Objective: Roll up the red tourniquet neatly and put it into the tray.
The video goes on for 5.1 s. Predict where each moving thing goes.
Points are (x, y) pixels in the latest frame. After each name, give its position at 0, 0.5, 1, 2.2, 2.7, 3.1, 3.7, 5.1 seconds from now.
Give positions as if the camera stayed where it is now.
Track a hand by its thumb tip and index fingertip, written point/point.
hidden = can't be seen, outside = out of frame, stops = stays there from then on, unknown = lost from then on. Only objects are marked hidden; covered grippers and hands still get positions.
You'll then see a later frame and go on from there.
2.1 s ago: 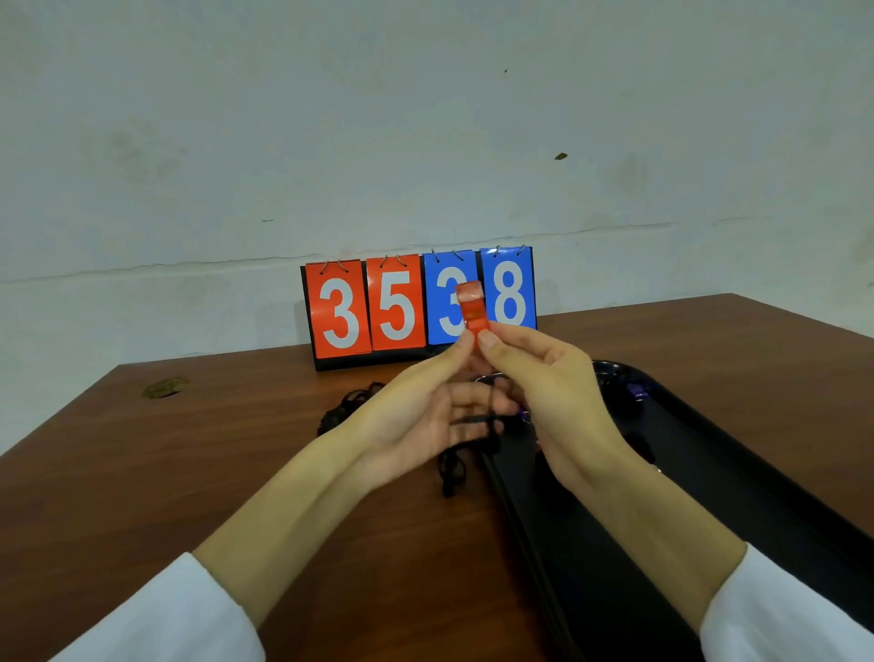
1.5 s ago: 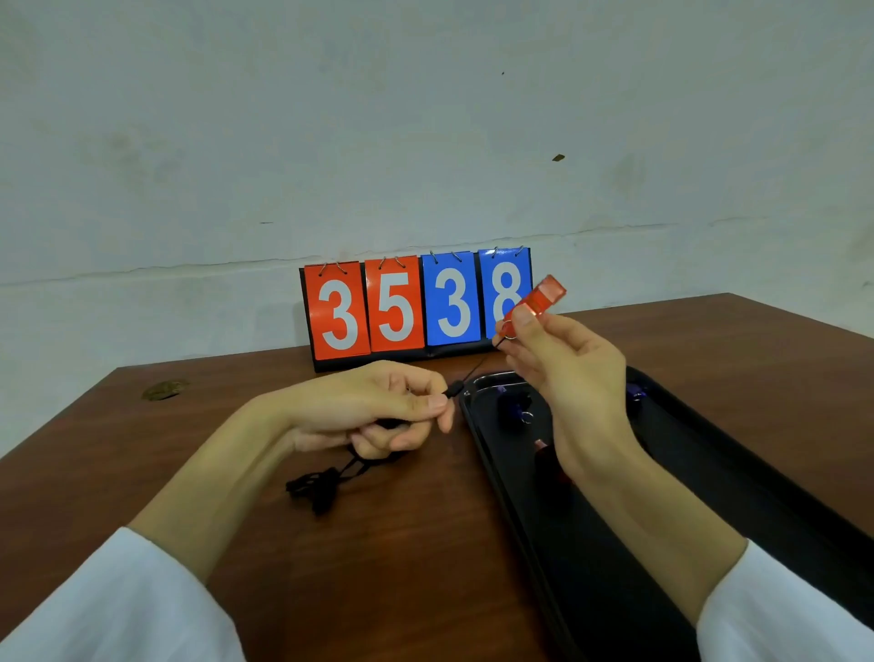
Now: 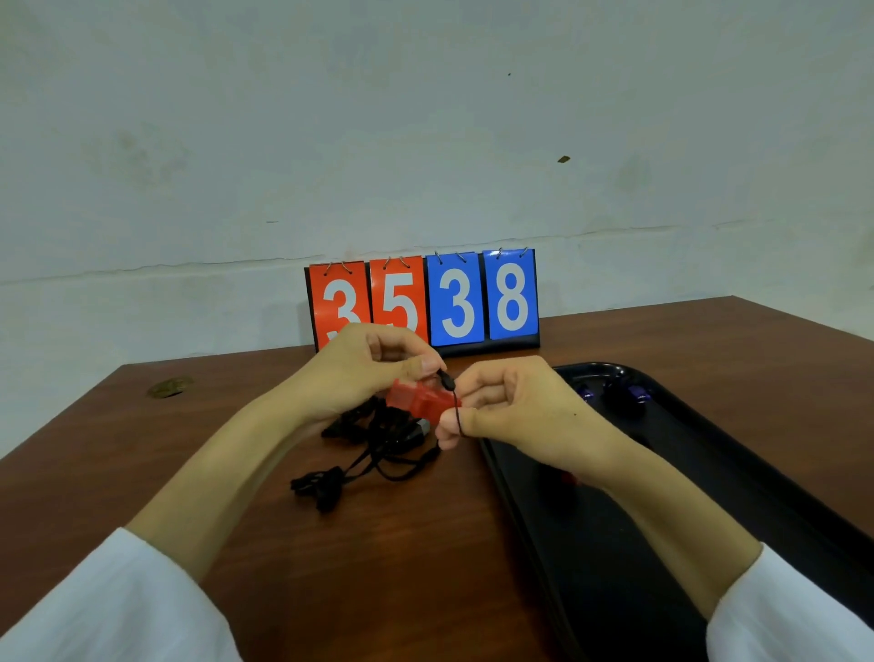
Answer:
red whistle with black lanyard (red tourniquet): (423, 400) (493, 335) (433, 412) (473, 374) (407, 450) (425, 390) (476, 379) (463, 349)
left hand: (442, 362)/(449, 366) (493, 381)/(489, 417) (451, 368)/(437, 392) (475, 383)/(457, 406) (455, 406)/(436, 417) (446, 361)/(418, 410) (457, 379)/(445, 421) (450, 364)/(459, 395)
right hand: (440, 419)/(439, 411) (495, 347)/(509, 345) (439, 423)/(446, 414) (473, 384)/(481, 372) (421, 461)/(428, 455) (437, 405)/(440, 400) (480, 386)/(491, 377) (468, 368)/(453, 381)

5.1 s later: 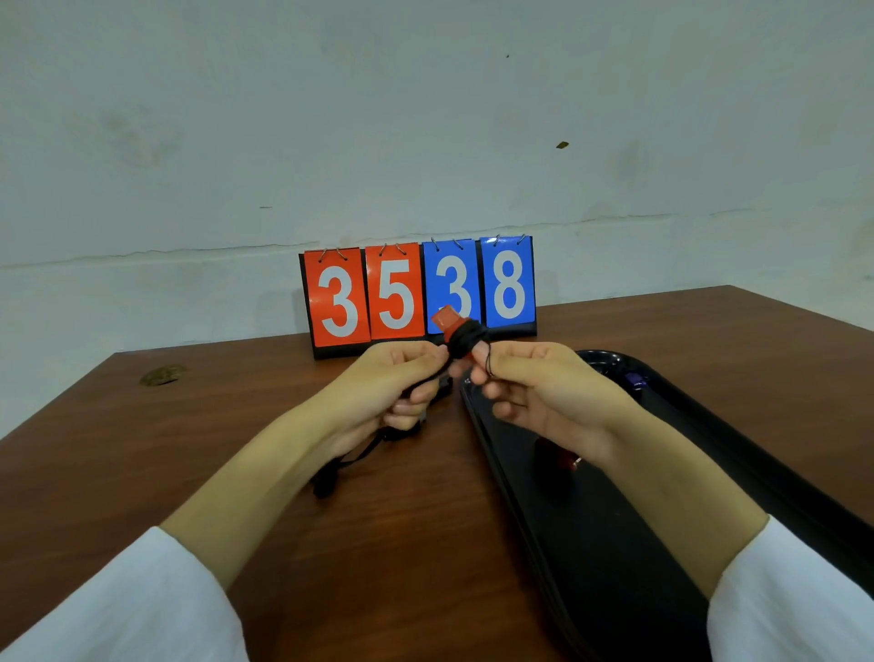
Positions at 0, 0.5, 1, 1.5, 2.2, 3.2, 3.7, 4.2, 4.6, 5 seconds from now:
red whistle with black lanyard (red tourniquet): (462, 334) (478, 333) (466, 339) (472, 341) (468, 345) (477, 363) (475, 367) (475, 370) (474, 377) (456, 410)
left hand: (448, 349)/(457, 380) (464, 348)/(468, 330) (444, 321)/(428, 298) (457, 335)/(461, 316) (445, 348)/(452, 329) (450, 362)/(470, 354) (452, 368)/(464, 349) (454, 373)/(467, 365) (464, 374)/(466, 374) (459, 377)/(462, 382)
right hand: (466, 353)/(451, 366) (486, 339)/(489, 348) (468, 346)/(474, 350) (471, 346)/(474, 351) (467, 351)/(471, 363) (471, 368)/(475, 375) (470, 371)/(476, 377) (468, 376)/(477, 379) (464, 381)/(474, 384) (461, 421)/(476, 416)

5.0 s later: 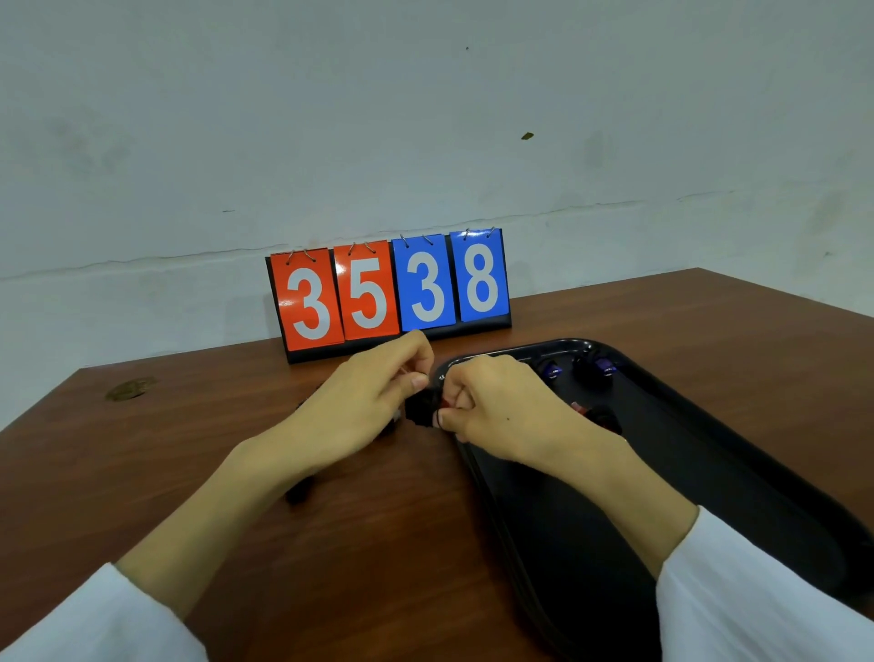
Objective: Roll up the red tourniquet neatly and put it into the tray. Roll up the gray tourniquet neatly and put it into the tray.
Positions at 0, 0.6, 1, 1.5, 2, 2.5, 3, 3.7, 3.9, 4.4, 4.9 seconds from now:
red whistle with black lanyard (red tourniquet): (423, 407) (511, 413) (660, 370) (665, 407) (658, 418) stops
gray whistle with black lanyard (gray tourniquet): (384, 423) (384, 423) (384, 423) (384, 423) (384, 423) (379, 416) (393, 346) (445, 376) (463, 344) (437, 309) (464, 301)
left hand: (426, 373)/(429, 378) (505, 385)/(501, 371) (579, 404)/(563, 369) (567, 454)/(558, 401) (373, 412)/(369, 394) (387, 420)/(376, 397) (402, 368)/(391, 349) (315, 371)/(325, 360) (321, 383)/(322, 371) (343, 386)/(364, 351) (438, 336)/(443, 336)
right hand: (431, 417)/(445, 411) (502, 431)/(487, 363) (632, 363)/(636, 351) (639, 394)/(652, 389) (434, 400)/(452, 397) (385, 410)/(396, 400) (375, 347)/(380, 373) (422, 357)/(447, 399) (454, 326)/(452, 386) (431, 303)/(430, 334) (446, 313)/(440, 316)

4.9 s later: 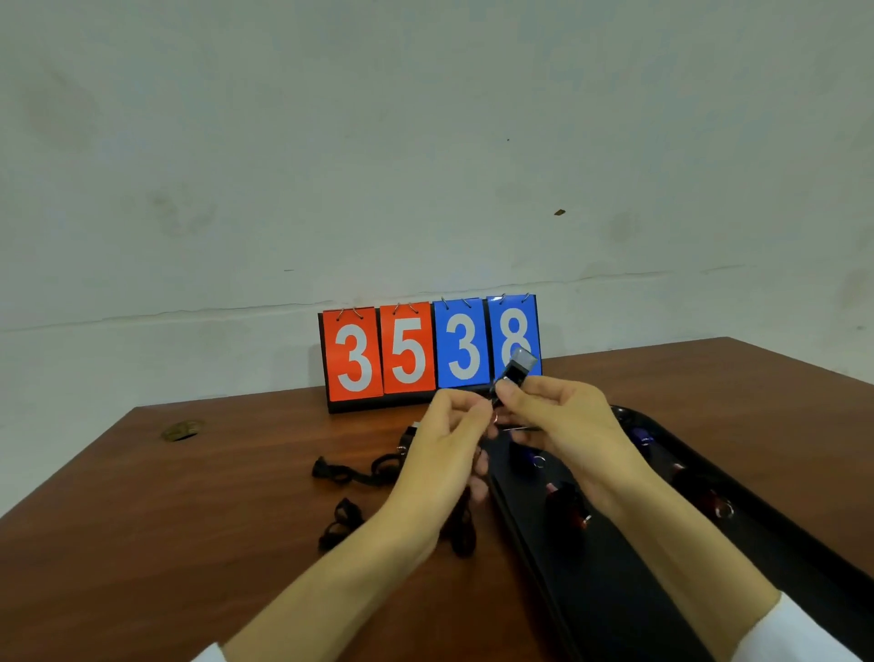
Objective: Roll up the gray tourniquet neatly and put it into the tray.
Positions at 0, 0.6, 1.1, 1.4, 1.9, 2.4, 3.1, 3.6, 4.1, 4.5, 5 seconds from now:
gray whistle with black lanyard (gray tourniquet): (516, 371) (484, 431) (436, 462) (451, 415) (493, 416) (441, 473) (476, 403) (482, 421) (421, 500) (421, 464) (481, 404)
left hand: (490, 402)/(493, 401) (450, 447)/(431, 482) (458, 420)/(461, 429) (454, 420)/(458, 454) (502, 445)/(501, 466) (445, 398)/(442, 427) (463, 420)/(448, 465) (501, 448)/(486, 478) (475, 451)/(441, 470) (451, 419)/(445, 466) (466, 422)/(463, 465)
right hand: (498, 380)/(490, 382) (486, 443)/(486, 433) (444, 481)/(451, 475) (460, 437)/(456, 420) (500, 425)/(503, 415) (448, 484)/(438, 457) (483, 418)/(484, 393) (491, 429)/(489, 425) (437, 500)/(429, 489) (436, 472)/(426, 452) (492, 415)/(491, 407)

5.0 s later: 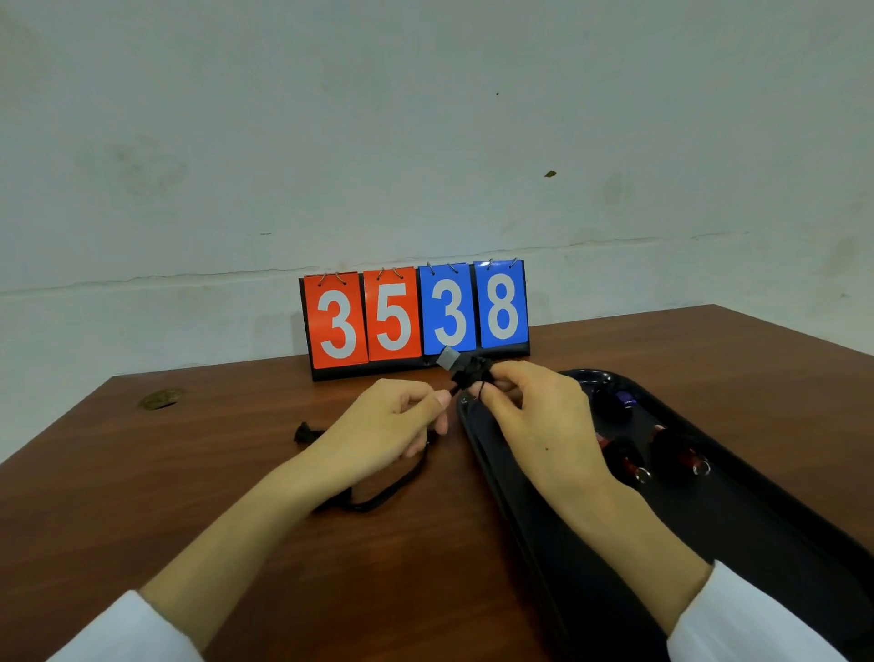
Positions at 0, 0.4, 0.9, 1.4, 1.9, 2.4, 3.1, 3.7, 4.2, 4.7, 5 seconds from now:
gray whistle with black lanyard (gray tourniquet): (464, 367) (460, 391) (407, 445) (428, 386) (462, 373) (457, 395) (453, 410) (451, 423) (445, 431) (448, 439) (451, 438)
left hand: (449, 385)/(446, 428) (471, 405)/(449, 438) (438, 391)/(410, 420) (428, 371)/(430, 418) (449, 405)/(451, 424) (441, 385)/(454, 367) (440, 398)/(451, 387) (441, 413)/(453, 400) (444, 428)/(448, 392) (439, 424)/(426, 386) (455, 424)/(446, 393)
right hand: (475, 379)/(475, 371) (464, 401)/(474, 413) (424, 449)/(413, 436) (443, 397)/(432, 376) (470, 386)/(472, 378) (460, 402)/(463, 395) (451, 411)/(457, 414) (447, 434)/(457, 443) (447, 430)/(455, 439) (453, 436)/(458, 436) (447, 430)/(455, 435)

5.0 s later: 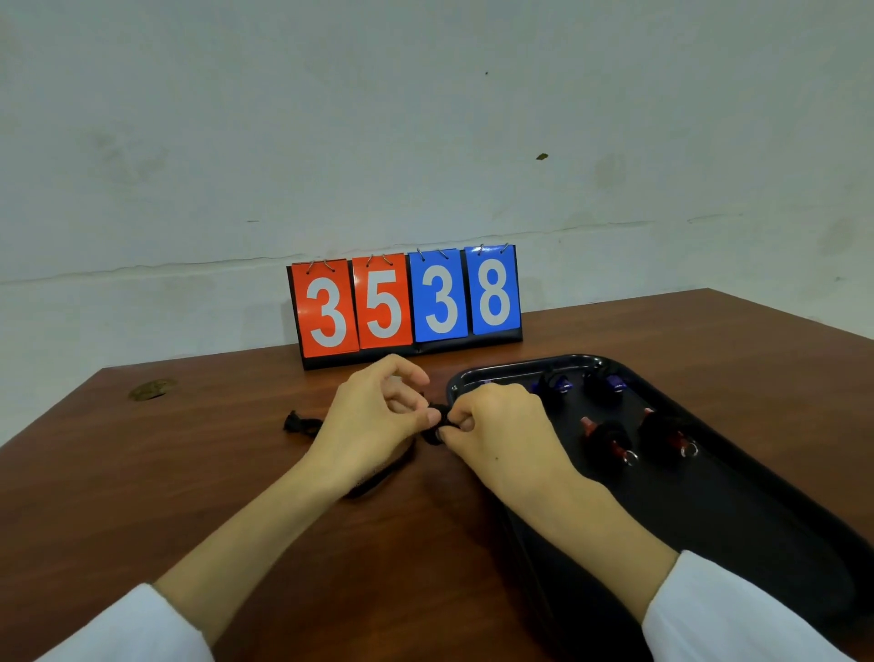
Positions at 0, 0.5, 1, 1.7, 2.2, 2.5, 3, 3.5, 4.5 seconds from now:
gray whistle with black lanyard (gray tourniquet): (437, 423) (431, 417) (432, 419) (432, 417) (430, 416) (428, 410) (433, 412) (421, 421) (520, 468)
left hand: (442, 410)/(432, 378) (425, 408)/(419, 392) (426, 404)/(447, 386) (420, 408)/(440, 392) (416, 414)/(410, 381) (411, 401)/(401, 390) (424, 399)/(438, 387) (412, 388)/(418, 396) (447, 441)/(462, 451)
right hand: (433, 416)/(442, 421) (433, 413)/(440, 415) (434, 411)/(447, 417) (432, 409)/(435, 402) (431, 408)/(439, 413) (427, 413)/(431, 408) (431, 404)/(439, 403) (424, 418)/(431, 420) (500, 476)/(506, 442)

